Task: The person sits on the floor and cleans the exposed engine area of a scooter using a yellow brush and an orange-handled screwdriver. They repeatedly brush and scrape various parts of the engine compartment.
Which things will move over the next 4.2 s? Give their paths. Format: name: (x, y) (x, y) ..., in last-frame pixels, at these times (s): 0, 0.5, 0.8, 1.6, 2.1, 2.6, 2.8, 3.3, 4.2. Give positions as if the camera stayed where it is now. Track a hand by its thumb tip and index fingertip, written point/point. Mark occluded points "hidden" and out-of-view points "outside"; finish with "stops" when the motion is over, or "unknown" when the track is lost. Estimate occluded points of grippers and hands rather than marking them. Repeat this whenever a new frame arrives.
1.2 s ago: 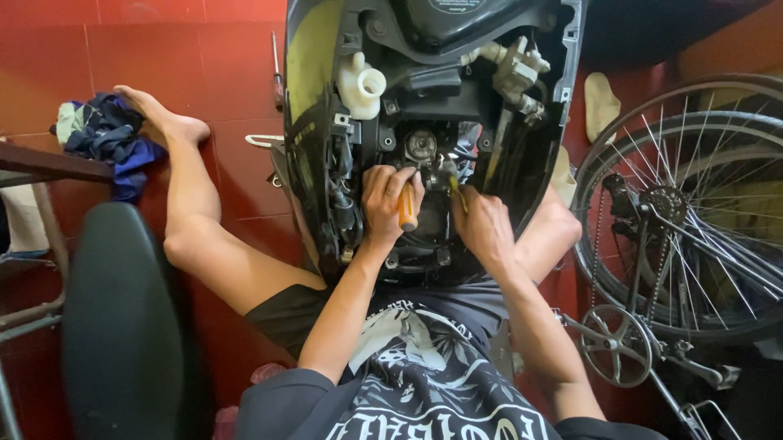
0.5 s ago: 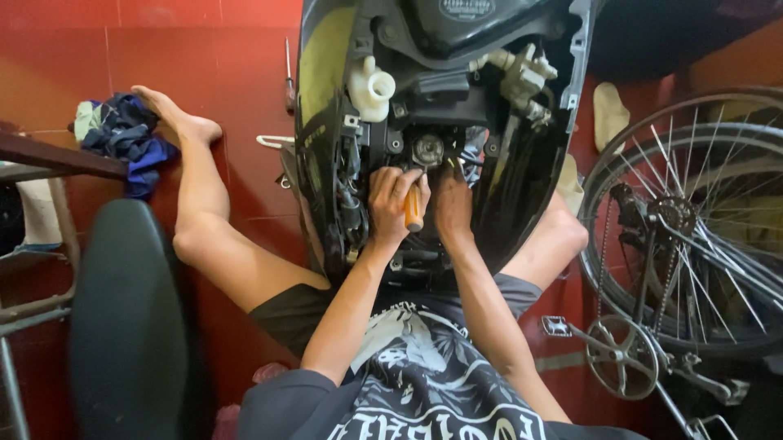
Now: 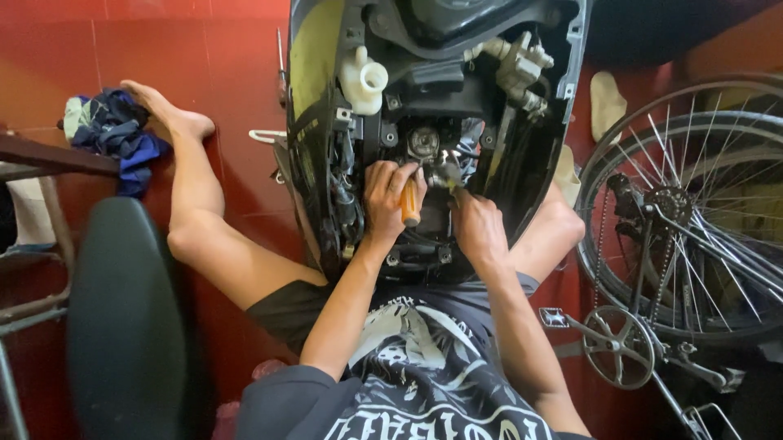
yellow-handled brush: (454, 189) (451, 207) (450, 218) (459, 179) (462, 203) (455, 217) (463, 205) (462, 240) (449, 224)
right hand: (452, 207)/(454, 197) (427, 184)/(432, 177) (443, 218)/(442, 216) (453, 191)/(459, 185) (457, 222)/(459, 218) (445, 217)/(450, 214) (449, 197)/(459, 191) (458, 251)/(458, 233) (443, 225)/(447, 222)

